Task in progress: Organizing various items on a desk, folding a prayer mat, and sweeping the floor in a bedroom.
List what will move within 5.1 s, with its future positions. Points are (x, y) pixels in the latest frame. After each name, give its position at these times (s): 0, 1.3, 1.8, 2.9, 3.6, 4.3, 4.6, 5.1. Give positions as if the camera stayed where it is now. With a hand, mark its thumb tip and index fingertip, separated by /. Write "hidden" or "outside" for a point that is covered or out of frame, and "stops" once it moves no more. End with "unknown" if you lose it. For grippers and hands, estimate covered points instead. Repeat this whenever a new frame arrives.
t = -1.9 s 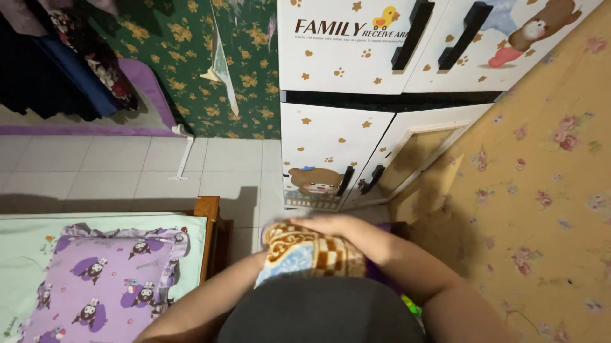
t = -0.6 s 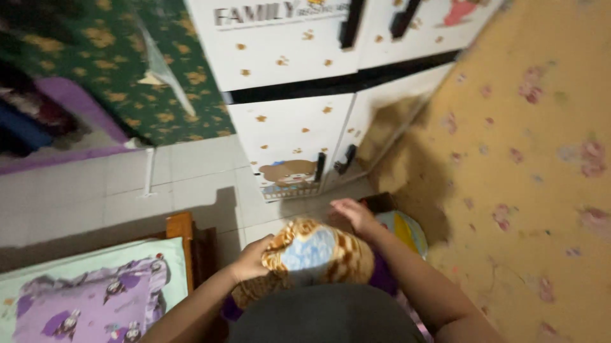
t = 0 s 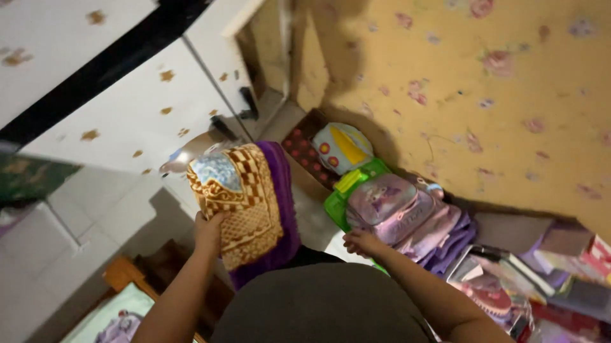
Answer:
purple and gold prayer mat: (244, 210) (265, 210) (259, 209) (342, 150) (337, 155) stops
small light blue and yellow bag: (342, 148) (346, 131) (340, 112) hidden hidden hidden hidden hidden
left hand: (227, 212)/(215, 206) (211, 231)/(227, 238) (214, 227)/(228, 222) (330, 175)/(322, 168) (288, 244)/(287, 240) (297, 298)/(298, 283) outside outside
right hand: (346, 235)/(345, 239) (355, 155)/(356, 147) (354, 134)/(354, 126) (364, 183)/(371, 185) (325, 234)/(332, 222) (335, 297)/(335, 279) (345, 342)/(343, 317) outside

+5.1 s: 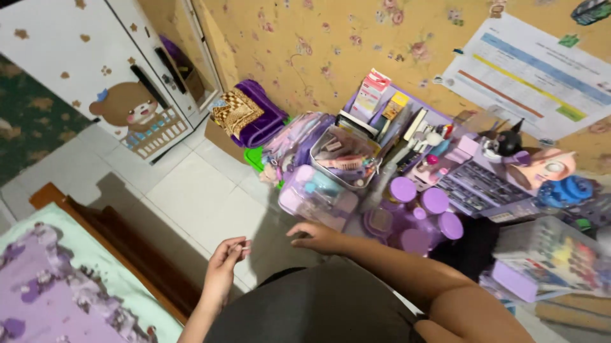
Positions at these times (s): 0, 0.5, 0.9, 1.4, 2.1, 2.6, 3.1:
blue broom with black bristles: hidden (558, 298) (558, 298) (558, 298) (570, 298) (573, 327) hidden
left hand: (235, 246)/(242, 240) (267, 330)/(261, 312) outside outside outside outside outside
right hand: (293, 249)/(288, 239) (339, 292)/(330, 278) outside outside outside outside unknown

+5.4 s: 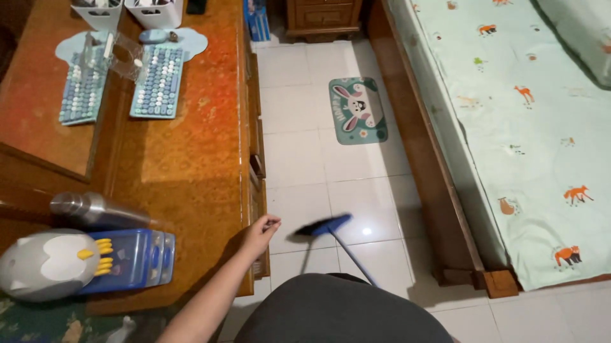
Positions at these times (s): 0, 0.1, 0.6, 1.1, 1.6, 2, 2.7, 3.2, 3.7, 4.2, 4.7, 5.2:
blue broom with black bristles: hidden (343, 242) (323, 204) (329, 199) (357, 234) (362, 225) (407, 234) (400, 175) (440, 165) (337, 82) (328, 48) (369, 17)
left hand: (279, 225)/(280, 221) (269, 233)/(268, 227) (258, 260)/(258, 247) (255, 256)/(255, 246) (255, 255)/(255, 246) (254, 256)/(255, 246) (251, 258)/(252, 247) (305, 168)/(306, 162) (307, 128)/(308, 126) (291, 59)/(294, 59) (264, 57)/(266, 56) (290, 45)/(291, 49)

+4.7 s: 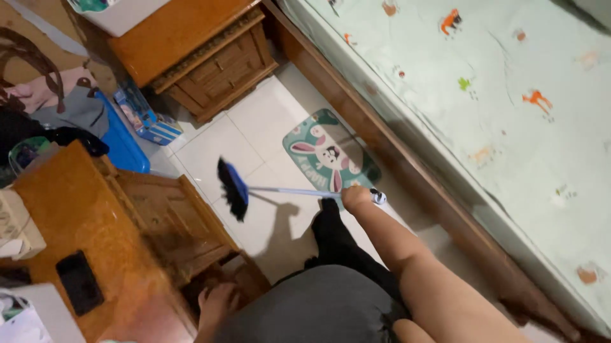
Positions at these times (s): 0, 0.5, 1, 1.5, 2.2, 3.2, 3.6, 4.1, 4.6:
blue broom with black bristles: (291, 191) (308, 102) (309, 112) (317, 123) (384, 224) (408, 230) outside outside (435, 320)
left hand: (237, 294)/(235, 283) (251, 242)/(255, 240) (210, 191)/(213, 185) (189, 193)/(196, 185) (208, 180)/(214, 176) (334, 219)/(340, 213) (336, 227)/(341, 223) (366, 223)/(369, 219) (359, 214)/(363, 213)
right hand: (346, 195)/(347, 195) (354, 130)/(357, 130) (352, 146)/(356, 148) (345, 164)/(352, 169) (402, 287)/(405, 289) (434, 293)/(438, 299) outside outside outside

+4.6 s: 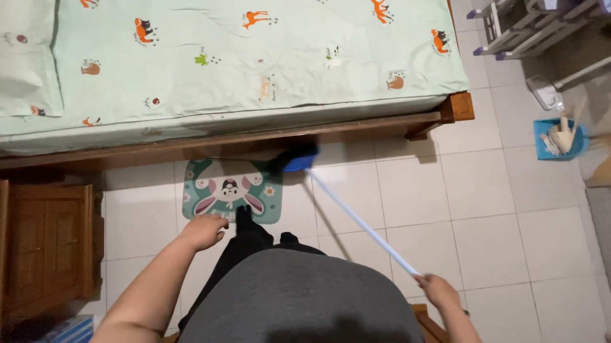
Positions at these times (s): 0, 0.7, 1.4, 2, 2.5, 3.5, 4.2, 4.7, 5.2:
blue broom with black bristles: (358, 219) (371, 195) (424, 212) (450, 215) (555, 195) (605, 143) (595, 146) (583, 181) (601, 215)
left hand: (220, 234)/(224, 228) (203, 214)/(207, 208) (267, 227)/(268, 221) (326, 233)/(327, 227) (341, 182)/(342, 176) (436, 209)/(430, 202) (478, 260)/(470, 254) (534, 321)/(524, 311) (579, 297)/(567, 289)
right hand: (412, 275)/(418, 289) (410, 242)/(421, 257) (500, 246)/(515, 248) (507, 263)/(517, 276) outside outside outside outside outside

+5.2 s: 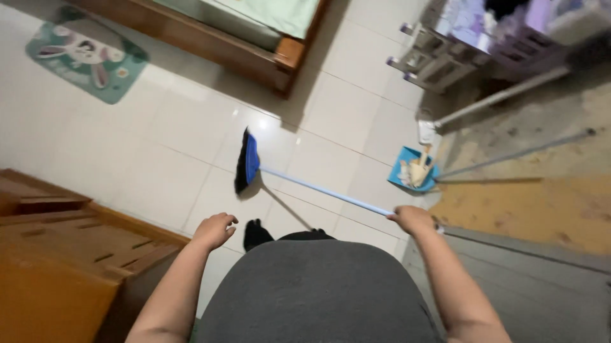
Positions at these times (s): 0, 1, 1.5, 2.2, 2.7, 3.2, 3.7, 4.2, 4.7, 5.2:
blue broom with black bristles: (323, 191) (455, 273) (444, 298) (445, 301) (518, 323) (525, 235) (454, 219) (441, 196) (428, 227) (369, 181)
blue long-handled dustpan: (413, 171) (413, 171) (413, 171) (495, 164) (467, 171) (414, 166) (337, 168) (303, 169) (279, 158) (262, 163)
left hand: (231, 232)/(234, 225) (449, 200)/(452, 195) (568, 145)/(597, 143) (551, 142)/(549, 145) (509, 99)/(508, 98) (377, 95)/(367, 89) (259, 124)/(253, 132) (210, 117)/(205, 130) (206, 120)/(194, 132) (215, 122)/(202, 131)
right hand: (389, 219)/(399, 220) outside outside outside outside (560, 294)/(556, 296) (492, 266)/(493, 267) (488, 261)/(495, 267) (445, 274)/(446, 278) (398, 228)/(408, 232)

